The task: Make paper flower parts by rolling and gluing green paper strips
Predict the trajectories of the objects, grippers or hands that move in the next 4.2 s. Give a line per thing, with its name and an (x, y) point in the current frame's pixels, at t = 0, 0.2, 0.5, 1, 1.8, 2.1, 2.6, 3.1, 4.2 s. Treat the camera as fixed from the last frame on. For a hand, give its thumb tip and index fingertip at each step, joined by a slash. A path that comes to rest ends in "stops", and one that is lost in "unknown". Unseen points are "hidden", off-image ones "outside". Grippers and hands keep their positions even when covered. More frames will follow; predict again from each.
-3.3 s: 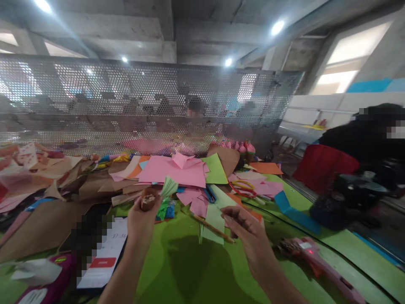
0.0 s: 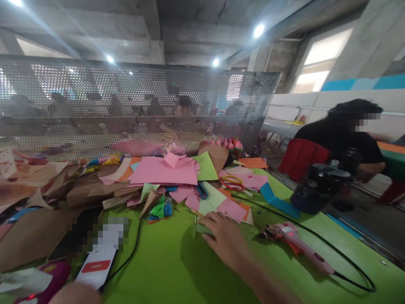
right hand: (207, 233)/(199, 224) (209, 226)/(201, 221) (208, 224)/(203, 223) (209, 224)/(204, 224) (207, 225)/(201, 226) (206, 227)/(201, 227) (207, 226)/(201, 228) (208, 226)/(202, 228) (211, 220)/(207, 222)

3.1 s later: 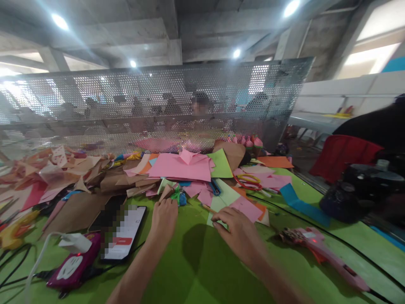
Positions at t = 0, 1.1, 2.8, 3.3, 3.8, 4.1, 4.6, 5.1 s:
left hand: (171, 207)/(176, 208) (201, 246)/(200, 221) (195, 283)/(208, 260) (191, 268)/(192, 274) (206, 256)/(204, 267) (203, 204)/(204, 204) (196, 206)/(201, 203) (196, 207)/(200, 206)
right hand: (218, 222)/(213, 223) (221, 216)/(217, 217) (207, 238)/(196, 226) unknown

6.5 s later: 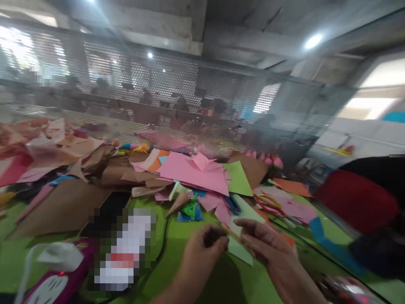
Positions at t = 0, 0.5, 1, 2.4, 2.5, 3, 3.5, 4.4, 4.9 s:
left hand: (229, 239)/(227, 238) (232, 247)/(229, 256) (230, 245)/(228, 256) (227, 241)/(226, 254) (227, 240)/(226, 253) (228, 241)/(227, 253) stops
right hand: (245, 232)/(238, 222) (244, 213)/(239, 212) (232, 209)/(233, 209) (230, 208)/(232, 204) (229, 208)/(231, 203) (230, 208)/(232, 203) (226, 193)/(227, 189) (225, 197)/(226, 191) (228, 207)/(229, 200)

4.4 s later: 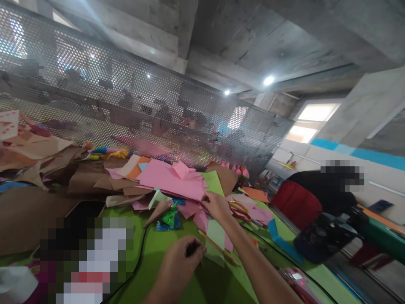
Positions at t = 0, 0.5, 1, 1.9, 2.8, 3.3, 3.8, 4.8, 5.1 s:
right hand: (201, 203)/(202, 198) (203, 212)/(204, 206) unknown

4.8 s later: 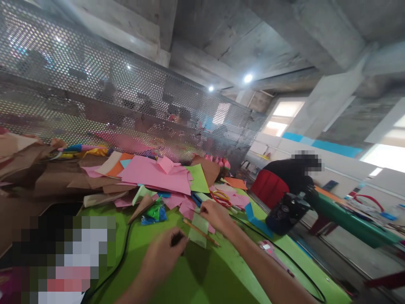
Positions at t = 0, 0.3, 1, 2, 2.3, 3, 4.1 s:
left hand: (187, 236)/(184, 247) (187, 237)/(185, 247) (186, 236)/(184, 246) (187, 240)/(184, 250) (186, 239)/(184, 248) (172, 233)/(178, 216) (170, 233)/(172, 215)
right hand: (200, 211)/(201, 207) (215, 222)/(218, 220) (217, 217)/(218, 212) unknown

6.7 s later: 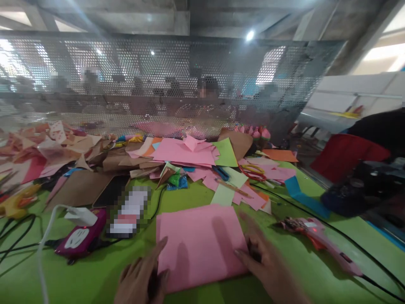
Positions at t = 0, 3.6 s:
large pink paper sheet: (201, 245) (191, 238)
left hand: (161, 265)/(162, 241) (179, 273)/(200, 263)
right hand: (237, 243)/(237, 215) (230, 236)/(217, 223)

